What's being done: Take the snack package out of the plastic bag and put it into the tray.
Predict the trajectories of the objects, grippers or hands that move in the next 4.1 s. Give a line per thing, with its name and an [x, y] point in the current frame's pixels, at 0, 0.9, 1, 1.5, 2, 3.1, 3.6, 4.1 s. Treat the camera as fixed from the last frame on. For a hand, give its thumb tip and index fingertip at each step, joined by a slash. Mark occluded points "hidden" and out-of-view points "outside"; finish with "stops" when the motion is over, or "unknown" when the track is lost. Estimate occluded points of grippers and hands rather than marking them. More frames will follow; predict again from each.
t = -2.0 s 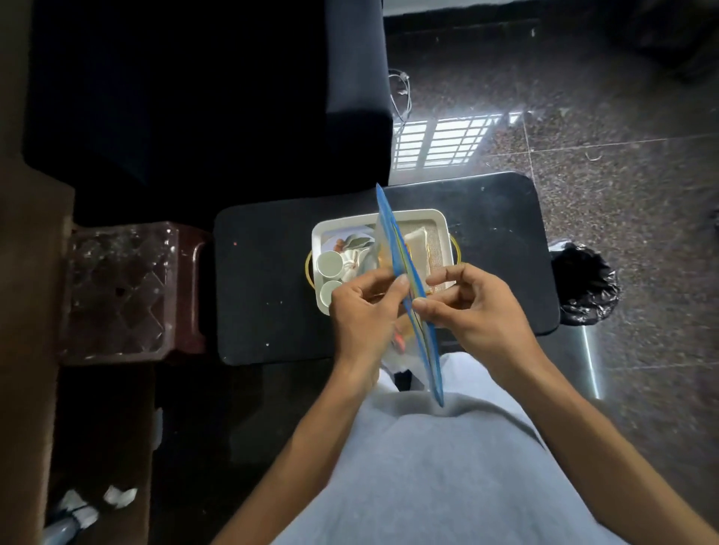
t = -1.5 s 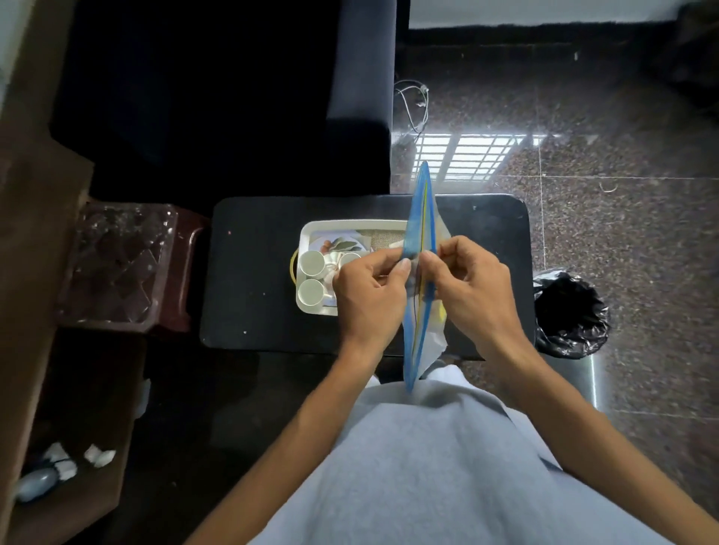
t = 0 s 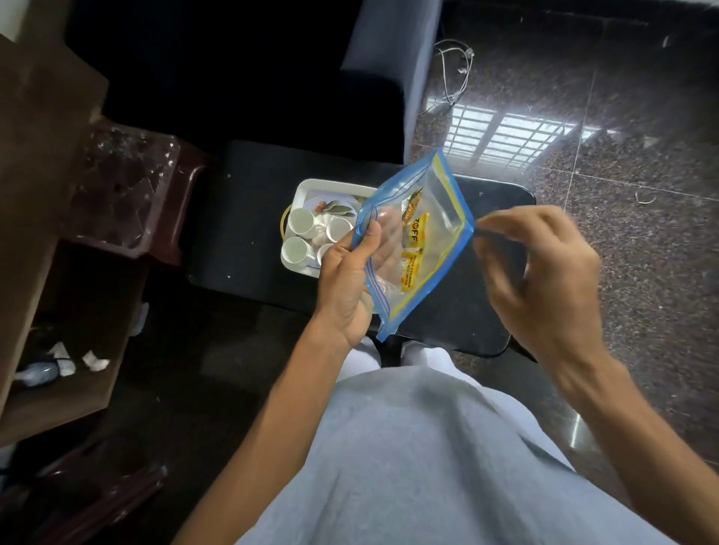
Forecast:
clear zip bag with blue seal: [411, 242] [343, 275] [336, 276] [276, 255] [268, 241] [379, 276] [412, 291] [393, 309]
maroon Mixture snack packet: hidden [349, 298] [342, 297] [282, 251] [470, 185] [480, 244] stops
green snack packet: [411, 208] [336, 215] [328, 216] [291, 219] [291, 216] [379, 253] hidden hidden
yellow Zoff soya chunks packet: [413, 252] [326, 269] [317, 271] [272, 280] [289, 249] [390, 280] [400, 302] [387, 324]
left hand: [378, 226]/[393, 216] [300, 240]/[317, 230] [293, 242]/[309, 233] [247, 222]/[269, 214] [227, 221]/[250, 206] [347, 268]/[355, 255] [379, 271]/[389, 252] [355, 290]/[368, 273]
right hand: [484, 241]/[483, 226] [340, 261]/[340, 266] [330, 258]/[331, 261] [301, 228]/[310, 231] [509, 188]/[497, 199] [457, 210]/[454, 208] [395, 281]/[380, 273] [380, 288]/[382, 292]

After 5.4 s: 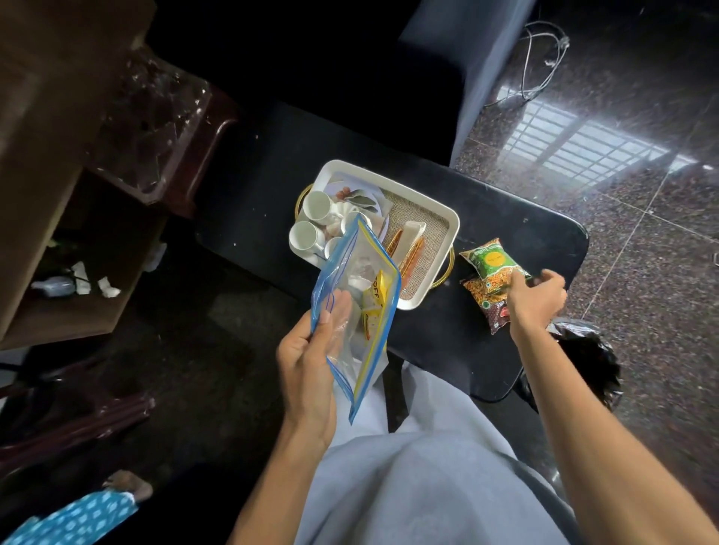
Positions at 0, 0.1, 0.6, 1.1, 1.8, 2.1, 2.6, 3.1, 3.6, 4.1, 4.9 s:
clear zip bag with blue seal: [357, 315] [361, 312] [397, 347] [389, 369] [338, 342] [354, 348] [362, 362] [366, 358] [390, 331] [329, 333] [405, 367]
yellow Zoff soya chunks packet: [373, 308] [375, 306] [384, 337] [377, 355] [468, 260] [492, 285] [472, 299] [481, 305] stops
left hand: [336, 306]/[345, 284] [342, 301]/[349, 282] [358, 312]/[378, 294] [344, 330]/[363, 314] [309, 328]/[319, 314] [324, 335]/[335, 318] [335, 349]/[347, 333] [335, 343]/[350, 327] [318, 338]/[312, 311] [328, 315]/[339, 280] [409, 345]/[427, 322]
right hand: [517, 270]/[541, 273] [504, 253]/[510, 243] [409, 318]/[401, 316] [382, 327]/[385, 329] [525, 283]/[494, 263] [526, 303]/[514, 297] [487, 310]/[487, 293] [430, 350]/[459, 277] [419, 319]/[432, 293] [320, 336]/[320, 325] [379, 384]/[404, 335]

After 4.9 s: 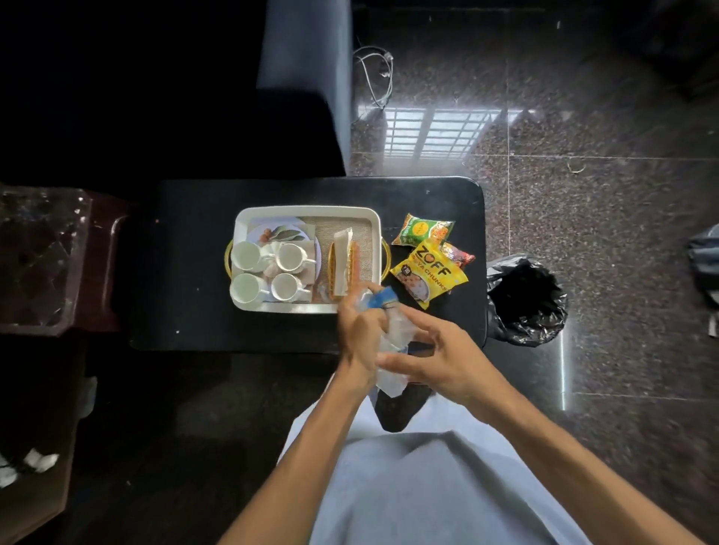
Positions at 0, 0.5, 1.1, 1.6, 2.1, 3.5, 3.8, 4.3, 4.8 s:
clear zip bag with blue seal: [390, 337] [564, 291] hidden hidden hidden hidden hidden hidden hidden
yellow Zoff soya chunks packet: [428, 273] [428, 273] [428, 273] [430, 277] [416, 270] [264, 210] stops
left hand: [385, 318]/[390, 293] [526, 281]/[528, 271] [417, 265]/[417, 241] [418, 260]/[419, 252] [394, 280]/[387, 257] [243, 212]/[243, 207] [226, 210]/[221, 197] [386, 214]/[394, 204] [421, 228]/[426, 218]
right hand: [376, 360]/[376, 310] [559, 301]/[565, 309] [513, 285]/[515, 276] [455, 279]/[453, 278] [445, 257]/[435, 262] [275, 220]/[282, 224] [285, 212]/[296, 210] [440, 246]/[455, 244] [432, 235]/[439, 236]

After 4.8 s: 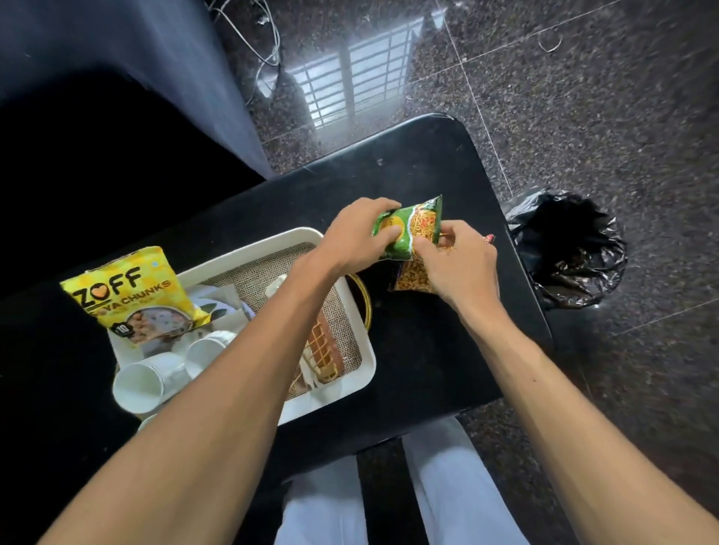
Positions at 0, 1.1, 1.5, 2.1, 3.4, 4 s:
maroon Mixture snack packet: [421, 275] [421, 275] [421, 275] [421, 275] [292, 201] [278, 230]
green snack packet: [404, 229] [193, 261] [195, 261] [161, 260] stops
left hand: [396, 226]/[396, 203] [190, 268]/[182, 264] [199, 279]/[201, 264] [244, 249]/[235, 220] [271, 215]/[262, 201] [257, 242]/[256, 241]
right hand: [419, 235]/[429, 228] [211, 261]/[225, 244] [220, 263]/[235, 243] [356, 261]/[362, 250] [307, 204]/[314, 191] [287, 230]/[297, 217]

